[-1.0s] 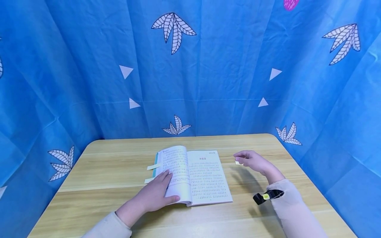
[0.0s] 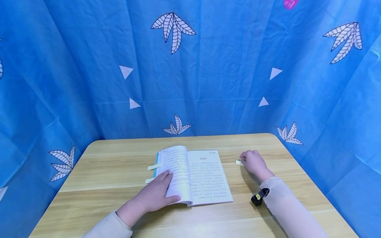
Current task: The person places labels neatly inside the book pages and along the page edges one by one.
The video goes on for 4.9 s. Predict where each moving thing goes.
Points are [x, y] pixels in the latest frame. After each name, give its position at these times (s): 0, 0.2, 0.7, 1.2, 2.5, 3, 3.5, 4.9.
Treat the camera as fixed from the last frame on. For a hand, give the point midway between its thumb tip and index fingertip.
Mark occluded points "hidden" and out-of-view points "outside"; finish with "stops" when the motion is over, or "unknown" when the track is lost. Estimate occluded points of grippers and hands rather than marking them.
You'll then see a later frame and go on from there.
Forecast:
pale yellow sticky label strip: [240, 162] [240, 162] [239, 162] [239, 163] [239, 162] [239, 161] [238, 160] [231, 163]
right hand: [239, 160] [239, 161] [239, 162] [239, 162] [241, 161] [240, 160] [238, 159] [231, 163]

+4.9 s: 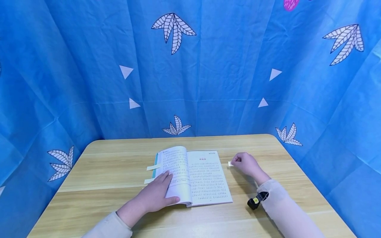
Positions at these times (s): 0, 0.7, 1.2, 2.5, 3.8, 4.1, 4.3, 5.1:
pale yellow sticky label strip: [231, 163] [228, 167] [226, 169] [224, 172] stops
right hand: [230, 164] [227, 167] [225, 169] [222, 172] [222, 172] [221, 170] [221, 165] [222, 163]

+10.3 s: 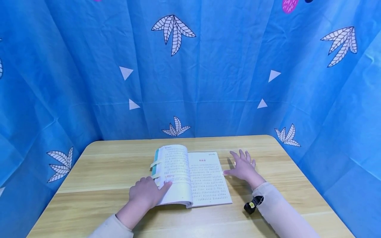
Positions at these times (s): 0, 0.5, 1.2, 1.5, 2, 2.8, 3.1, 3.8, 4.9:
paperback book with teal illustrated cover: [190, 178] [191, 178] [194, 177] [196, 176] [199, 176] [206, 176] [204, 174] [205, 175] [206, 175]
left hand: [157, 185] [157, 181] [165, 177] [170, 176] [181, 171] [202, 173] [211, 176] [224, 181] [227, 194]

